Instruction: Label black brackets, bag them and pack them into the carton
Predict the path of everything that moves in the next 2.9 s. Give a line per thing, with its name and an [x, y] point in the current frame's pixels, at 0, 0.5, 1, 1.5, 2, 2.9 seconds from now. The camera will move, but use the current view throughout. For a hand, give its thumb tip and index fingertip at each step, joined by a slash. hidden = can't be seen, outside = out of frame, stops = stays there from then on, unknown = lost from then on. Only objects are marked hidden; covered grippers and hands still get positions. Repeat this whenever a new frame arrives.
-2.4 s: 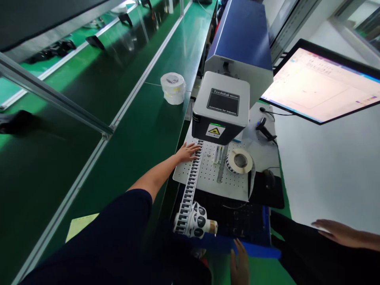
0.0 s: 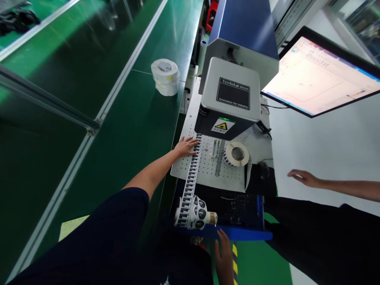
right hand: [217, 242]/[217, 231] [216, 241]/[216, 230] [215, 239]/[215, 229] [228, 221]/[226, 211] [230, 217]/[229, 205] [233, 223]/[235, 212]

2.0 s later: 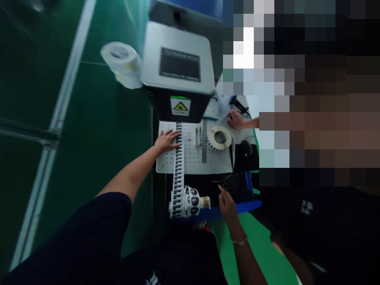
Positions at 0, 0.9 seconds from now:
right hand: [221, 196]/[220, 186] [227, 200]/[228, 191]

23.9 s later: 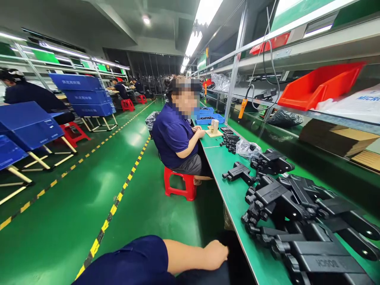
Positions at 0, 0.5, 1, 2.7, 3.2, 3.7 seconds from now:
left hand: [225, 263]/[224, 262] outside outside outside outside outside

